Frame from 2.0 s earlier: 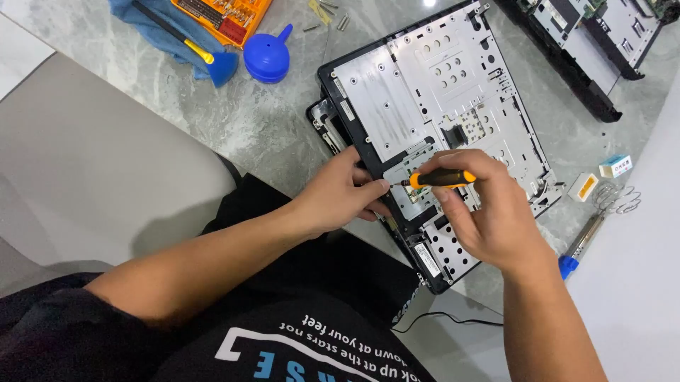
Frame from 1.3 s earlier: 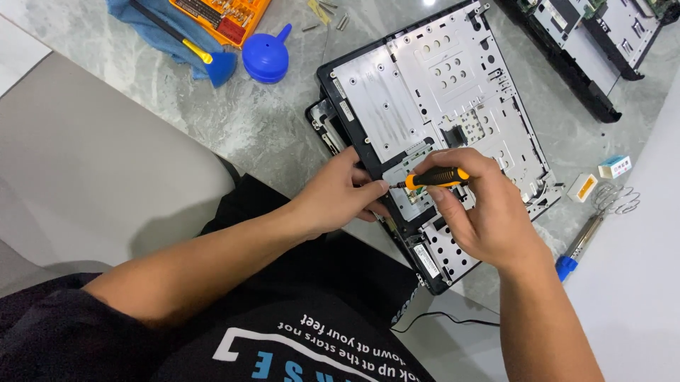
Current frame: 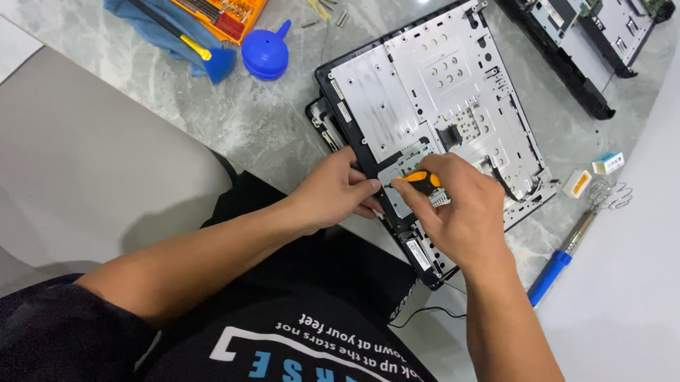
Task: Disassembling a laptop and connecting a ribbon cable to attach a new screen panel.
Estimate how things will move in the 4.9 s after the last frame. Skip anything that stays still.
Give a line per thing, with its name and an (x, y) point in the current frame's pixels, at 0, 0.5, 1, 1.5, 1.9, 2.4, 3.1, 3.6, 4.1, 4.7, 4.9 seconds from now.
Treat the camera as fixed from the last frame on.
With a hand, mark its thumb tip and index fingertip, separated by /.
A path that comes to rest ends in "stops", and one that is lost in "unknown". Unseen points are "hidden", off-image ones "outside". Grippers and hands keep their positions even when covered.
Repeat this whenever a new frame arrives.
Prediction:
orange and black screwdriver: (414, 181) (417, 182) (421, 182) (424, 184) (415, 186) (426, 187) (515, 243) (484, 268) (429, 319) (521, 296) (503, 279)
left hand: (379, 183)/(383, 168) (380, 184)/(381, 170) (379, 183)/(383, 167) (381, 183)/(380, 169) (380, 183)/(383, 168) (382, 180)/(380, 171) (389, 197)/(378, 198) (459, 250)/(458, 253) (412, 320)/(402, 323) (399, 207)/(425, 115) (373, 212)/(406, 114)
right hand: (397, 181)/(423, 169) (410, 187)/(415, 175) (406, 188)/(422, 175) (412, 189)/(438, 177) (405, 185)/(423, 189) (420, 182)/(453, 184) (547, 258)/(533, 244) (492, 271)/(483, 265) (428, 313)/(416, 310) (482, 306)/(509, 289) (416, 274)/(493, 272)

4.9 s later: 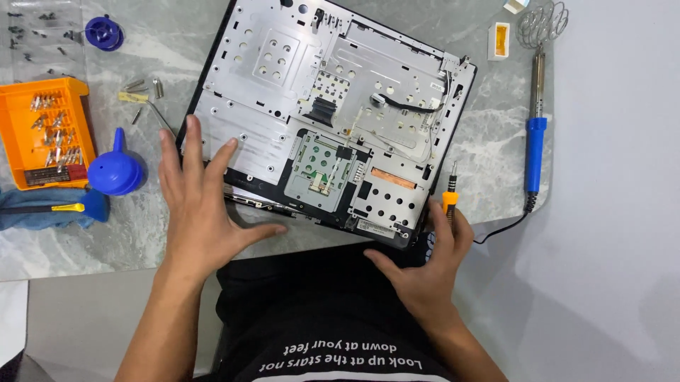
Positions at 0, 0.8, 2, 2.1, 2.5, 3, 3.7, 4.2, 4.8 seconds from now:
orange and black screwdriver: (449, 204) (495, 145) (495, 134) (499, 137) (511, 142) (238, 128) (159, 25) (129, 36) (129, 36)
laptop top case assembly with silver metal plate: (329, 117) (341, 88) (342, 86) (342, 87) (338, 86) (338, 88) stops
blue-bristled brush with yellow and black handle: (55, 208) (55, 208) (55, 208) (55, 208) (55, 208) (55, 208) (62, 212) (40, 219) (134, 217)
left hand: (288, 231)/(234, 139) (298, 217)/(223, 147) (301, 213)/(246, 150) (299, 213)/(247, 151) (300, 214)/(245, 150) (282, 212)/(232, 166) (54, 230)/(53, 201) (28, 225)/(25, 227) (125, 230)/(64, 215)
right hand: (369, 253)/(436, 203) (443, 172)/(473, 152) (461, 165)/(480, 140) (463, 169)/(484, 143) (474, 169)/(496, 148) (265, 156)/(246, 142) (190, 61)/(173, 47) (130, 129)/(95, 88) (164, 251)/(127, 222)

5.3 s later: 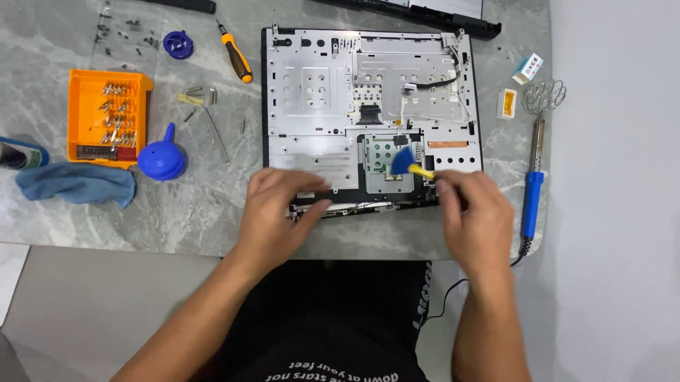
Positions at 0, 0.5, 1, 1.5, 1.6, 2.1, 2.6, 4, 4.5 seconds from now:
blue-bristled brush with yellow and black handle: (430, 175) (428, 150) (434, 172) (453, 174) (445, 176) (438, 172) (421, 201) (427, 196) (518, 183)
left hand: (327, 203)/(324, 180) (325, 199)/(295, 151) (297, 182)/(269, 137) (295, 167)/(281, 131) (293, 165)/(283, 133) (294, 169)/(286, 142) (293, 171)/(283, 142) (281, 168)/(266, 137) (286, 168)/(273, 136)
right hand: (434, 184)/(430, 175) (435, 153)/(429, 149) (439, 169)/(432, 167) (457, 174)/(454, 167) (448, 174)/(445, 170) (441, 168)/(435, 166) (421, 196)/(417, 196) (428, 192)/(422, 191) (487, 189)/(505, 196)

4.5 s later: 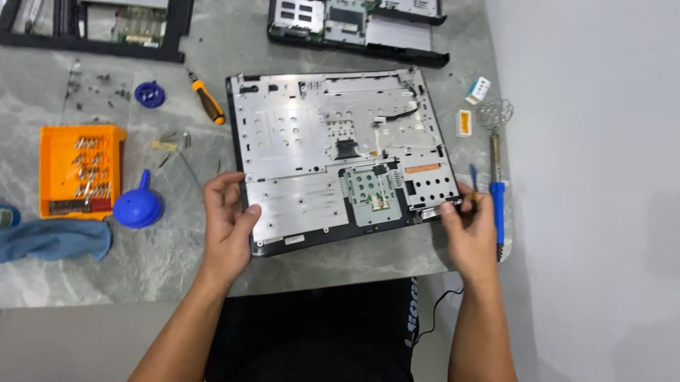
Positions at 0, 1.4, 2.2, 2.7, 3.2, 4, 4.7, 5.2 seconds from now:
laptop top case assembly with silver metal plate: (342, 155) (346, 164) (353, 160) (349, 160) (349, 160) (347, 159) (341, 162) (348, 171)
blue-bristled brush with yellow and black handle: (474, 197) (138, 281) outside hidden hidden (177, 222) (172, 226) (172, 226)
left hand: (256, 205)/(240, 176) (140, 292)/(149, 301) outside unknown
right hand: (447, 205)/(464, 211) (337, 270)/(331, 250) (255, 196)/(271, 140) (401, 184)/(399, 165) (478, 202)/(485, 186) (454, 195)/(459, 180) (446, 176)/(442, 186) (463, 192)/(453, 201)

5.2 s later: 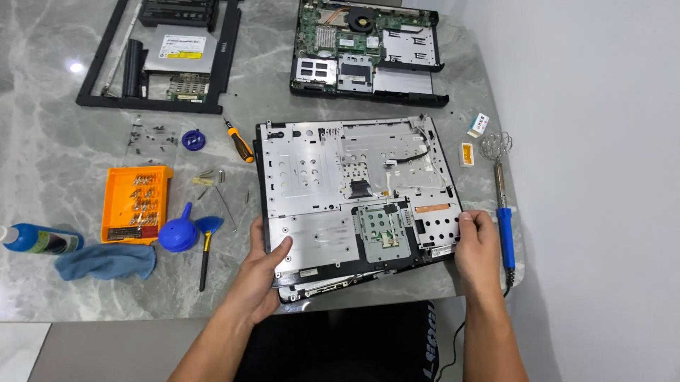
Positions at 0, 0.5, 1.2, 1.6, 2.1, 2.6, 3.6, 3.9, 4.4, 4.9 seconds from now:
laptop top case assembly with silver metal plate: (359, 196) (357, 208) stops
left hand: (290, 239)/(273, 212) (291, 256)/(266, 218) (285, 241)/(264, 211) (285, 243)/(269, 215) (284, 249)/(271, 223) (285, 249)/(271, 220) (283, 246)/(271, 219) stops
right hand: (467, 215)/(458, 224) (465, 232)/(457, 237) (450, 231)/(451, 233) (450, 234)/(452, 233) (452, 244)/(454, 236) stops

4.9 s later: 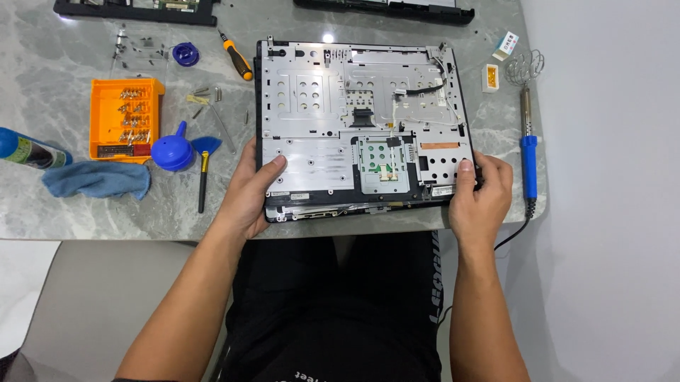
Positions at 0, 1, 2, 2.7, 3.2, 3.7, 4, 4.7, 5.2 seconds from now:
laptop top case assembly with silver metal plate: (363, 122) (366, 123) (377, 110) (375, 110) (376, 113) (379, 116) (377, 114) (380, 127) (375, 126)
left hand: (284, 157)/(270, 132) (281, 159)/(259, 135) (332, 212)/(294, 135) (314, 215)/(293, 137) (317, 211)/(298, 140) (329, 216)/(307, 145) (320, 204)/(296, 145) (284, 171)/(269, 134) (274, 156)/(259, 127)
right hand: (468, 161)/(473, 153) (473, 158)/(479, 148) (474, 148)/(486, 133) (463, 153)/(483, 134) (473, 149)/(485, 134) (479, 155)/(492, 137) (477, 154)/(485, 137) (487, 161)/(492, 143) (502, 168)/(483, 148)

